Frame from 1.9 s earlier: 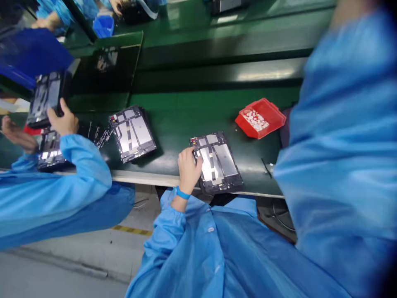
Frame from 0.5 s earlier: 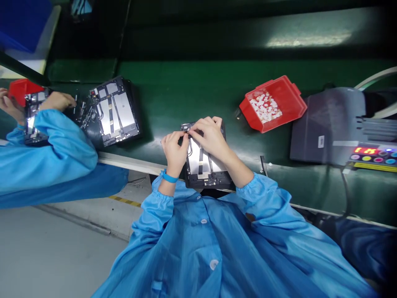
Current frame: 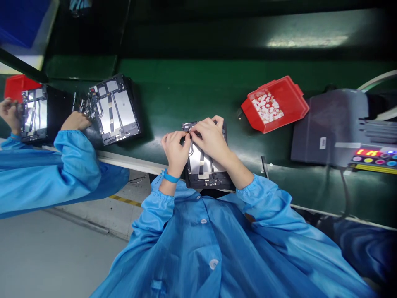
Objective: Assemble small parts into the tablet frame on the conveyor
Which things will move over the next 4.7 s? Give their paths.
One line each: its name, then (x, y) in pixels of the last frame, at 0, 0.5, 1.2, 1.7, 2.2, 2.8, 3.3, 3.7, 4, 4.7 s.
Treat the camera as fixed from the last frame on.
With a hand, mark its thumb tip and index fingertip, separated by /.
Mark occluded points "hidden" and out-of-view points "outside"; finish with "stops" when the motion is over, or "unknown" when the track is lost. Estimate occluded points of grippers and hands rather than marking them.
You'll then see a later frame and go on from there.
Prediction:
right hand: (191, 132)/(190, 136) (192, 133)/(190, 137) (196, 129)/(193, 130) (190, 128)/(186, 132) (191, 129)/(192, 134) (283, 95)/(281, 91) (188, 131)/(189, 134) (195, 131)/(192, 137) (188, 130)/(193, 134) (191, 129)/(195, 132)

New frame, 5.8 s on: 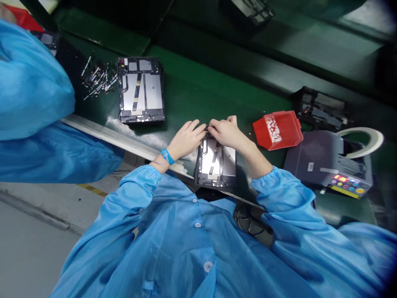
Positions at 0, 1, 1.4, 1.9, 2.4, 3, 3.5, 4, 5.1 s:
black tablet frame with silver panel: (216, 160) (216, 154) (218, 151) (218, 157) stops
left hand: (199, 140)/(208, 136) (199, 138)/(206, 134) (202, 132)/(209, 125) (198, 139)/(207, 134) (199, 140)/(208, 136) (199, 140)/(208, 136) (199, 139)/(208, 136) (199, 140)/(208, 136) (198, 143)/(204, 129)
right hand: (209, 127)/(209, 133) (242, 136)/(237, 141) (352, 185)/(322, 187) (229, 130)/(228, 134) (211, 128)/(209, 131) (209, 130)/(210, 131) (209, 128)/(209, 131) (208, 130)/(210, 131) (218, 118)/(221, 124)

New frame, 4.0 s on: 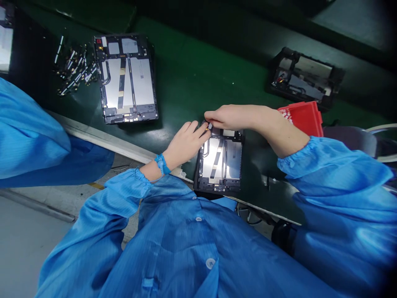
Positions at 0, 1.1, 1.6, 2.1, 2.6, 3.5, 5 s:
black tablet frame with silver panel: (221, 159) (219, 160) (219, 153) (116, 84) (122, 81) stops
black tablet frame with silver panel: (306, 77) (306, 77) (306, 77) (306, 77) (273, 59) (234, 149) (231, 174)
left hand: (198, 140)/(209, 135) (197, 144)/(204, 127) (204, 165)/(194, 145) (103, 99)/(86, 72) (171, 159)/(179, 152) (174, 112)/(179, 118) (205, 133)/(209, 133)
right hand: (209, 127)/(211, 128) (221, 114)/(224, 120) (229, 169)/(241, 149) (137, 88)/(139, 65) (291, 20)/(288, 45) (239, 120)/(238, 136) (213, 131)/(207, 134)

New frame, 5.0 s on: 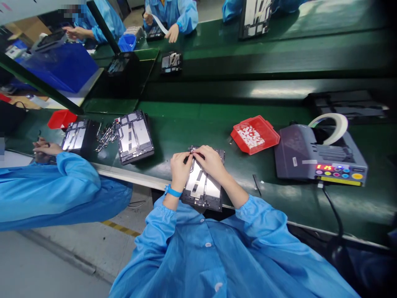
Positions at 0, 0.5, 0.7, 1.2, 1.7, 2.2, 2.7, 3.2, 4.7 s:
left hand: (190, 156)/(193, 156) (190, 157)/(193, 157) (190, 157)/(193, 157) (191, 157)/(195, 158) (191, 155)/(192, 156) (191, 154)/(192, 156) (191, 153)/(193, 156) (190, 154)/(193, 157) (197, 161)/(199, 161)
right hand: (194, 154)/(191, 156) (196, 153)/(195, 156) (193, 156)/(193, 157) (193, 155)/(195, 159) (256, 133)/(255, 130) (191, 150)/(189, 153) (193, 151)/(190, 153) (192, 150)/(192, 154) (198, 150)/(200, 154)

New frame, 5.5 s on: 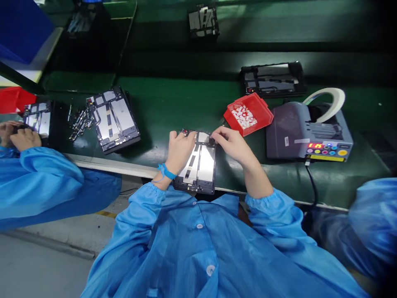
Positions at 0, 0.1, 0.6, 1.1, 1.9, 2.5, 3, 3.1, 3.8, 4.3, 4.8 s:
left hand: (194, 138)/(195, 138) (194, 138)/(194, 140) (190, 138)/(192, 142) (248, 101)/(244, 108) (176, 140)/(181, 139) (182, 144)/(185, 140) (182, 145)/(188, 138) stops
right hand: (211, 133)/(212, 140) (217, 138)/(217, 146) (220, 146)/(220, 154) (227, 152)/(224, 160) (186, 130)/(190, 134) (190, 134)/(191, 136) (189, 134)/(191, 136) (189, 134)/(190, 136) (188, 134)/(190, 136) (189, 132)/(192, 136) (189, 131)/(192, 135)

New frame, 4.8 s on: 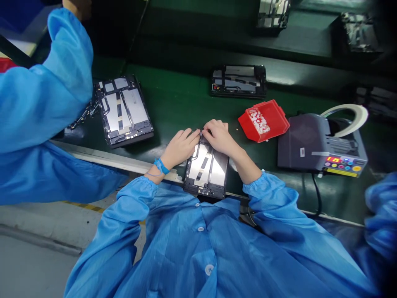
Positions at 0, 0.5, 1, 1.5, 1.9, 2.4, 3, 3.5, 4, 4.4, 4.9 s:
small strip of tape: hidden hidden hidden hidden hidden hidden hidden hidden (326, 176) (210, 128) (204, 134)
left hand: (192, 145)/(201, 138) (191, 144)/(199, 138) (191, 145)/(200, 140) (191, 145)/(200, 139) (191, 144)/(199, 135) (192, 141)/(201, 132) (195, 136)/(204, 128) (194, 136)/(207, 128) (193, 142)/(202, 135) (193, 142)/(202, 139) (193, 144)/(202, 141)
right hand: (202, 130)/(204, 135) (202, 131)/(202, 135) (202, 130)/(203, 135) (205, 129)/(199, 125) (208, 136)/(199, 130) (213, 137)/(203, 128) (293, 170)/(287, 172) (341, 173)/(314, 174) (330, 176)/(324, 183) (208, 129)/(212, 130) (202, 135)/(205, 135)

